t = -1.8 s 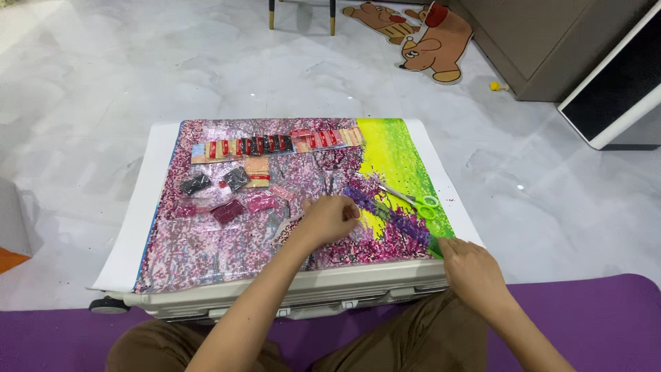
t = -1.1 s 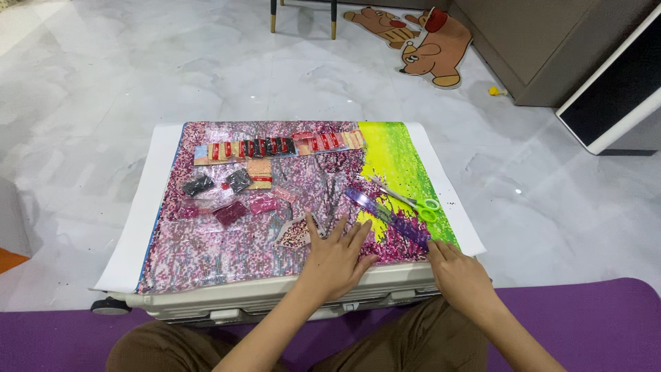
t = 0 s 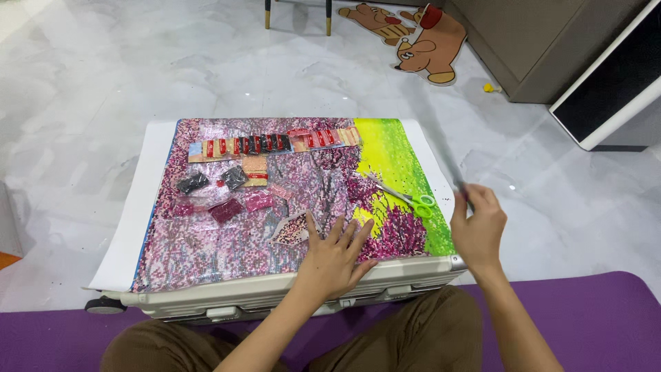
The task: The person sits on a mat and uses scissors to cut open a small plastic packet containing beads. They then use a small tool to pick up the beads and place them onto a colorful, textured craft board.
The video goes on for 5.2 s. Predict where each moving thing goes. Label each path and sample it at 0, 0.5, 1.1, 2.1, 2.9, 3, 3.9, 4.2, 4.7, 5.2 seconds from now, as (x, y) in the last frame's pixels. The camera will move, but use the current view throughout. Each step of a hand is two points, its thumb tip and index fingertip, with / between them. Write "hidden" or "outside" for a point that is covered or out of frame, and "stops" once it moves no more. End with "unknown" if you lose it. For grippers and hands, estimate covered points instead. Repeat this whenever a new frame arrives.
translucent blue ruler: (441, 150) (463, 178) (441, 184) (460, 170) (429, 173) (430, 168) (405, 178) stops
left hand: (377, 261)/(373, 220) (376, 255)/(351, 201) (377, 258)/(350, 200) (380, 258)/(351, 200) (377, 257)/(351, 203) (376, 256)/(350, 203) (359, 245)/(346, 212) (338, 228)/(336, 209) (362, 228)/(383, 224) (362, 226)/(383, 218)
right hand: (459, 195)/(458, 187) (409, 193)/(418, 191) (390, 200)/(400, 199) (409, 188)/(417, 186) (374, 196)/(384, 195) (374, 192)/(383, 192) (417, 190)/(416, 178) (410, 191)/(412, 179) (418, 215)/(412, 204) (419, 210)/(412, 203)

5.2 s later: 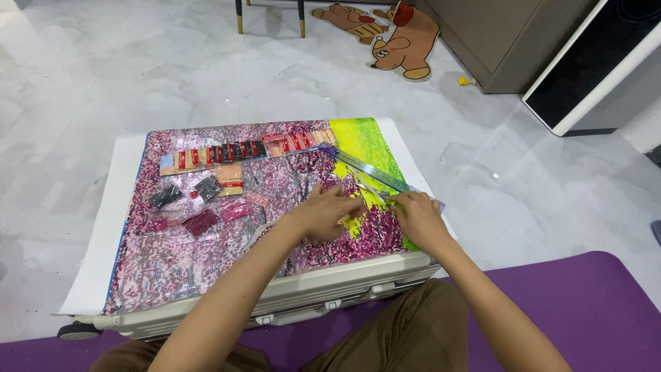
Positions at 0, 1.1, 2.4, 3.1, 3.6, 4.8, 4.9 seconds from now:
green-handled scissors: (387, 197) (387, 201) (440, 226) (404, 277) (402, 282) (368, 275) (367, 273)
left hand: (338, 227)/(359, 217) (344, 226)/(352, 220) (330, 226)/(345, 221) (340, 218)/(344, 205) (341, 223)/(350, 217) (331, 234)/(334, 235) (334, 232)/(338, 231)
right hand: (395, 207)/(388, 200) (405, 207)/(400, 199) (449, 253)/(456, 238) (398, 284)/(389, 271) (396, 292)/(386, 279) (375, 280)/(349, 277) (376, 280)/(349, 277)

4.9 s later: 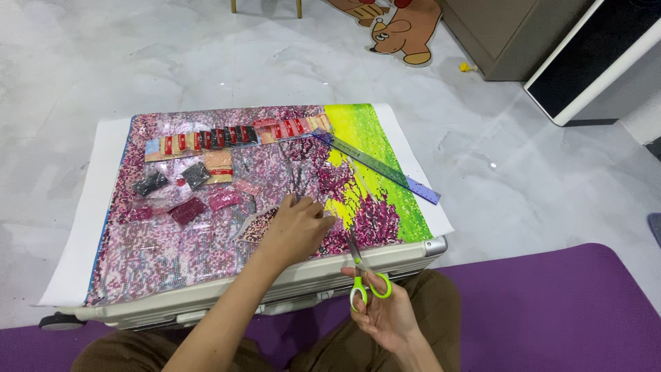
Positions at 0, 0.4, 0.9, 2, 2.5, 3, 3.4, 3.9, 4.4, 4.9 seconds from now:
green-handled scissors: (359, 267) (361, 267) (362, 270) (362, 273) (392, 227) (386, 195) (371, 190) (369, 193) stops
left hand: (326, 224)/(331, 223) (340, 230)/(331, 224) (338, 223)/(325, 195) (329, 220)/(325, 225) (334, 216)/(331, 218) (340, 221)/(336, 217) stops
right hand: (368, 273)/(342, 269) (370, 274)/(344, 270) (369, 279)/(343, 272) (369, 281)/(346, 275) (386, 245)/(383, 214) (385, 202)/(398, 206) (369, 196)/(389, 193) (375, 201)/(379, 203) (378, 204)/(376, 207) (371, 204)/(372, 209)

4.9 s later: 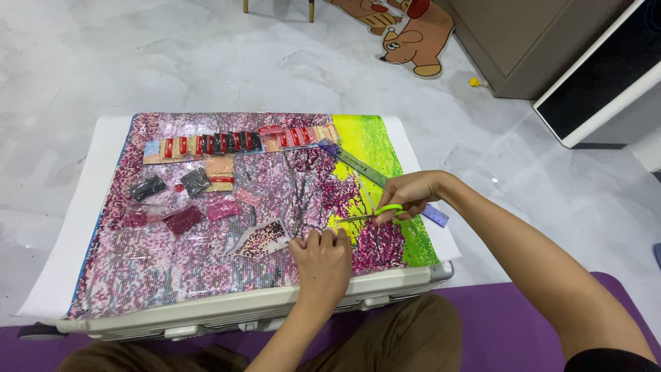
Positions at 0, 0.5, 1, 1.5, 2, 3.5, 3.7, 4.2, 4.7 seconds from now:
green-handled scissors: (374, 215) (374, 213) (345, 187) (344, 191) (345, 192) (405, 237) (396, 283) (368, 300) (348, 291)
left hand: (343, 242)/(341, 237) (344, 241)/(340, 236) (344, 239)/(343, 243) (340, 239)/(342, 237) (338, 239)/(340, 241) (325, 236)/(322, 240) (327, 239)/(318, 246) stops
right hand: (376, 224)/(377, 228) (380, 223)/(377, 224) (332, 210)/(344, 163) (345, 215)/(347, 178) (346, 214)/(354, 184) (386, 242)/(380, 237) (400, 300)/(376, 289) (376, 311)/(351, 304) (363, 294)/(332, 307)

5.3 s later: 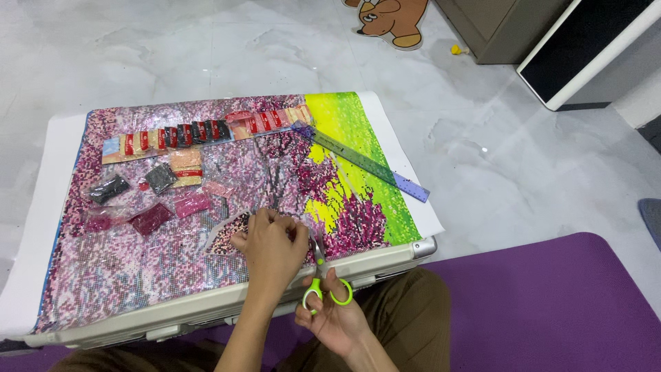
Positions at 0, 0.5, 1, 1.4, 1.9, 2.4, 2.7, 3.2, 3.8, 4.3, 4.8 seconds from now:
green-handled scissors: (321, 271) (319, 269) (322, 267) (322, 264) (322, 262) (322, 260) (321, 263) (326, 268) (341, 296) (358, 273) (335, 275)
left hand: (299, 226)/(296, 234) (299, 224)/(294, 238) (300, 225)/(295, 235) (299, 223)/(296, 236) (298, 221)/(296, 235) (299, 222)/(296, 235) (298, 219)/(299, 232) (298, 220)/(296, 232) (301, 220)/(298, 233) (307, 223)/(301, 250) (301, 222)/(296, 247)
right hand: (332, 270)/(306, 283) (324, 267)/(308, 282) (330, 257)/(309, 277) (334, 252)/(309, 277) (333, 248)/(310, 273) (331, 248)/(309, 270) (331, 254)/(308, 275) (339, 260)/(311, 278) (329, 308)/(338, 283) (374, 305)/(367, 264) (337, 302)/(346, 270)

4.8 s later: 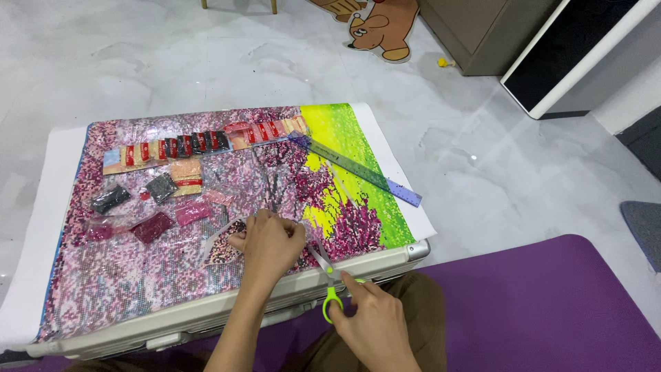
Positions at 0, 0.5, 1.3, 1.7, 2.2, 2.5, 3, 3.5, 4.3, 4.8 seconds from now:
green-handled scissors: (333, 278) (322, 264) (318, 259) (318, 258) (315, 252) (316, 251) (362, 223) (384, 200) (370, 199) (359, 198)
left hand: (299, 227)/(294, 251) (298, 227)/(295, 249) (295, 228)/(295, 247) (295, 229)/(295, 250) (295, 229)/(295, 245) (294, 227)/(295, 243) (278, 194)/(279, 204) (264, 197)/(268, 188) (284, 237)/(270, 205) (250, 254)/(223, 221)
right hand: (335, 304)/(342, 273) (318, 285)/(332, 262) (320, 279)/(326, 257) (319, 279)/(326, 258) (315, 272)/(321, 262) (317, 270)/(320, 253) (365, 243)/(366, 218) (393, 212)/(386, 199) (361, 201)/(371, 194) (350, 198)/(359, 195)

